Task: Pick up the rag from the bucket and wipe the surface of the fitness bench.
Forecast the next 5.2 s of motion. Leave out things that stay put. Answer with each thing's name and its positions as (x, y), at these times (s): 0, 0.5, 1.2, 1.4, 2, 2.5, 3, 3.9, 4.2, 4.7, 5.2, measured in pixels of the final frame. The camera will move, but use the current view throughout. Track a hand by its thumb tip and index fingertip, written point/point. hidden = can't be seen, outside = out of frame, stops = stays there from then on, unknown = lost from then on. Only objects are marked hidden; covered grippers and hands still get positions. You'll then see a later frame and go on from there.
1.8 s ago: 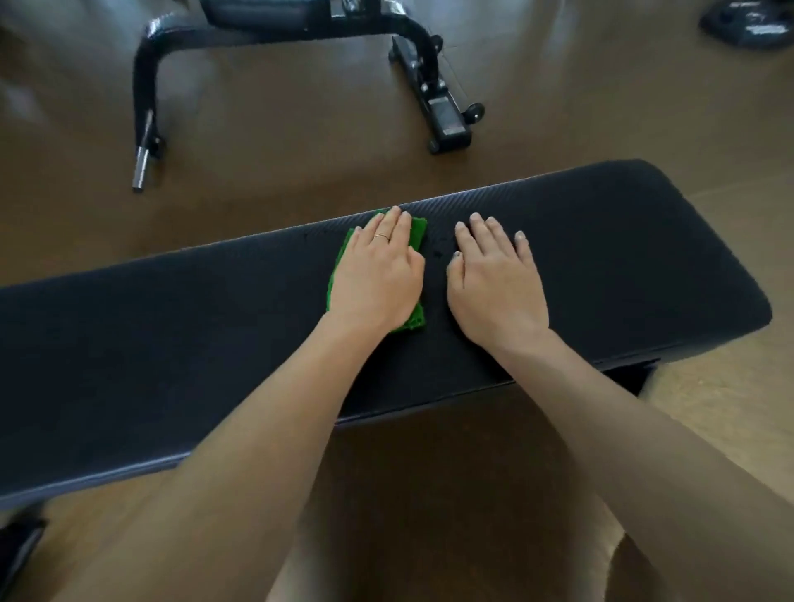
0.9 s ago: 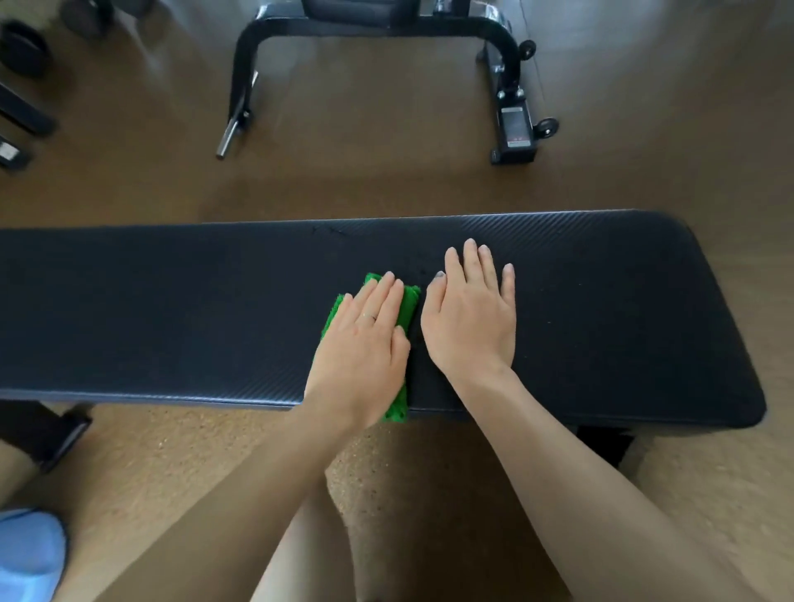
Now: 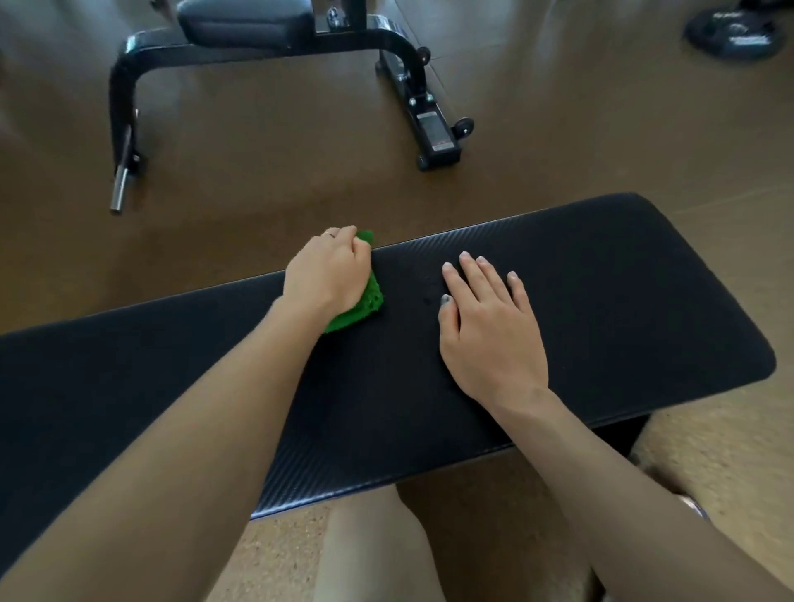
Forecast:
green cleaning rag: (347, 285) (304, 334) (438, 309) (470, 376) (515, 367) (538, 347) (574, 324) (571, 327) (539, 248) (503, 254) (623, 229)
left hand: (354, 239)/(352, 229) (326, 302)/(311, 267) (473, 279)/(461, 238) (513, 353)/(497, 299) (563, 350)/(549, 297) (586, 329)/(573, 283) (623, 301)/(615, 259) (465, 262)/(443, 225) (460, 259)/(441, 223) stops
right hand: (451, 296)/(452, 261) (446, 298)/(452, 263) (531, 282)/(533, 253) (535, 285)/(532, 256) (586, 293)/(576, 266) (616, 282)/(604, 261) (659, 287)/(652, 268) (545, 343)/(534, 291) (518, 240)/(505, 213) (490, 254)/(474, 229) (614, 221)/(620, 199)

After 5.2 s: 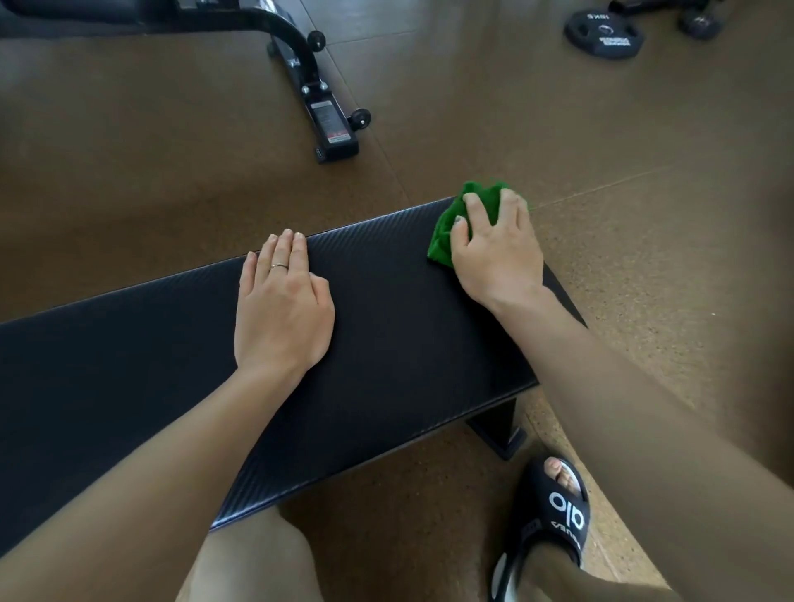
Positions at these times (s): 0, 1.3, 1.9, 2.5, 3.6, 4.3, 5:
green cleaning rag: (475, 226) (543, 305) (468, 349) (438, 365) (370, 311) (258, 310) (293, 297)
left hand: (306, 270)/(291, 232) (311, 271)/(291, 232) (311, 272)/(292, 231) (313, 272)/(292, 231) (150, 277)/(150, 264) (148, 277)/(168, 283) (99, 258)/(139, 266)
right hand: (463, 219)/(473, 197) (538, 298)/(562, 276) (418, 368)/(435, 325) (402, 386)/(399, 334) (333, 334)/(332, 285) (246, 336)/(229, 294) (260, 312)/(266, 262)

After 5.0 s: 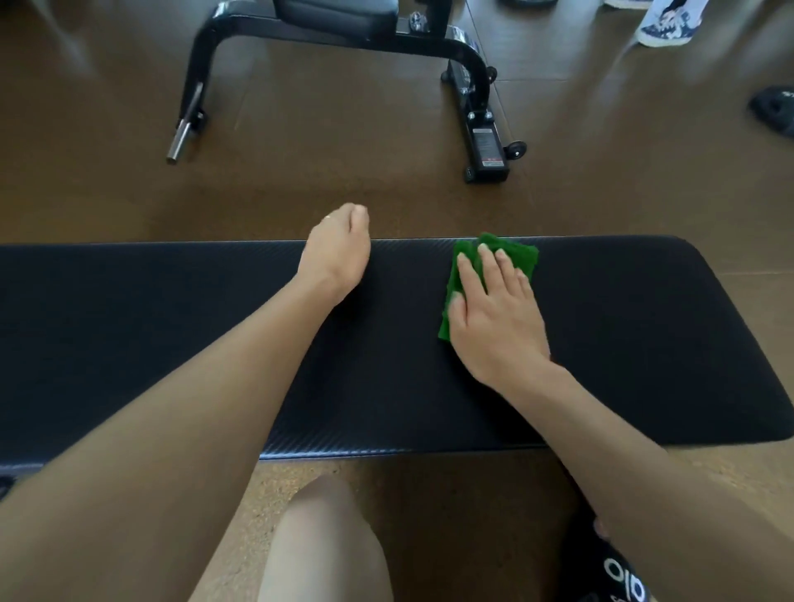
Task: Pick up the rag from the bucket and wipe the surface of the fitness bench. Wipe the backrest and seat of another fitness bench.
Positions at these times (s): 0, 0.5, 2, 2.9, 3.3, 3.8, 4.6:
green cleaning rag: (486, 285) (348, 356) hidden hidden hidden outside outside
left hand: (348, 211)/(367, 226) (286, 222)/(312, 213) unknown
right hand: (458, 289)/(468, 249) (342, 392)/(317, 352) unknown

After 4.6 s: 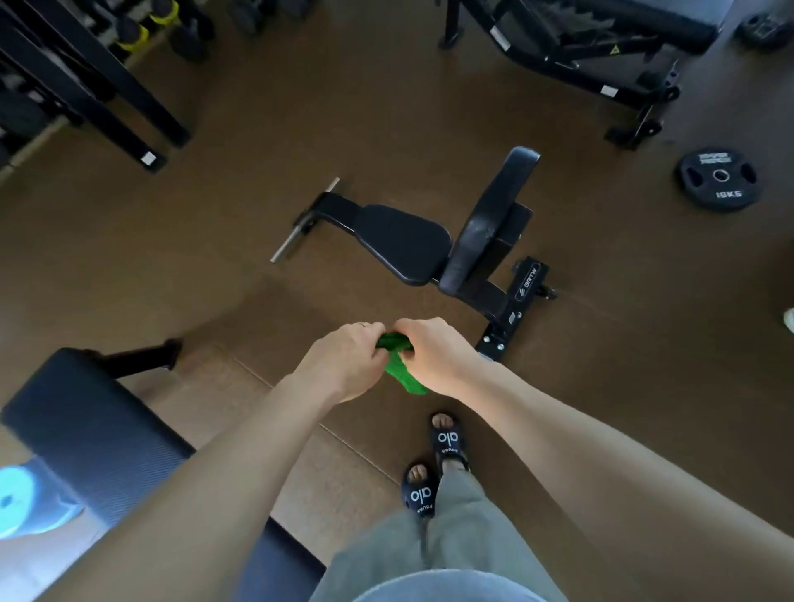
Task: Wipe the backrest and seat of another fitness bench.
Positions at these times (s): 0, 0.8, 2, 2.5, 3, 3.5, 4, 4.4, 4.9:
green cleaning rag: (401, 360) (332, 233) (386, 224) (386, 224) (382, 235) (403, 222) (416, 234) (401, 248) (409, 244)
left hand: (377, 347)/(378, 350) (330, 236)/(326, 224) (393, 227)/(396, 212) (395, 226)/(398, 208) (394, 243)/(391, 221) (412, 222)/(415, 205) (423, 237)/(429, 221) (406, 254)/(414, 238) (415, 250)/(424, 234)
right hand: (403, 345)/(398, 342) (369, 249)/(363, 231) (417, 248)/(429, 242) (417, 247)/(429, 241) (415, 246)/(427, 241) (422, 245)/(437, 239) (436, 252)/(450, 249) stops

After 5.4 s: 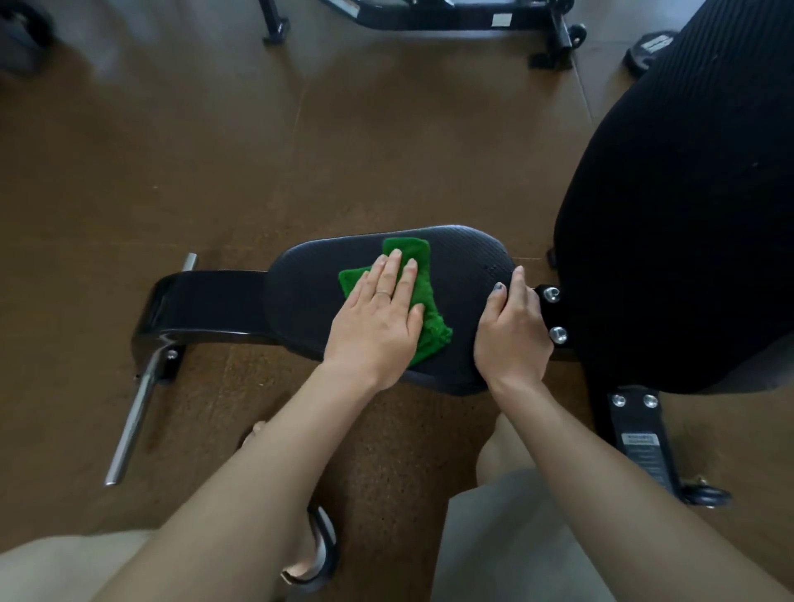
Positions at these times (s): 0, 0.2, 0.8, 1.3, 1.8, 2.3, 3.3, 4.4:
green cleaning rag: (396, 300) (326, 302) (306, 290) (289, 316) (291, 290) (418, 337) (466, 336) (466, 373)
left hand: (417, 299)/(406, 254) (344, 293)/(333, 252) (317, 270)/(299, 237) (277, 301)/(251, 281) (274, 272)/(264, 265) (436, 349)/(430, 309) (489, 346)/(490, 296) (439, 406)/(485, 361)
right hand: (501, 285)/(523, 265) (492, 290)/(520, 269) (498, 291)/(523, 270) (497, 290)/(521, 270) (498, 289)/(521, 269) (510, 290)/(521, 267) (536, 294)/(505, 285) (535, 336)/(538, 318)

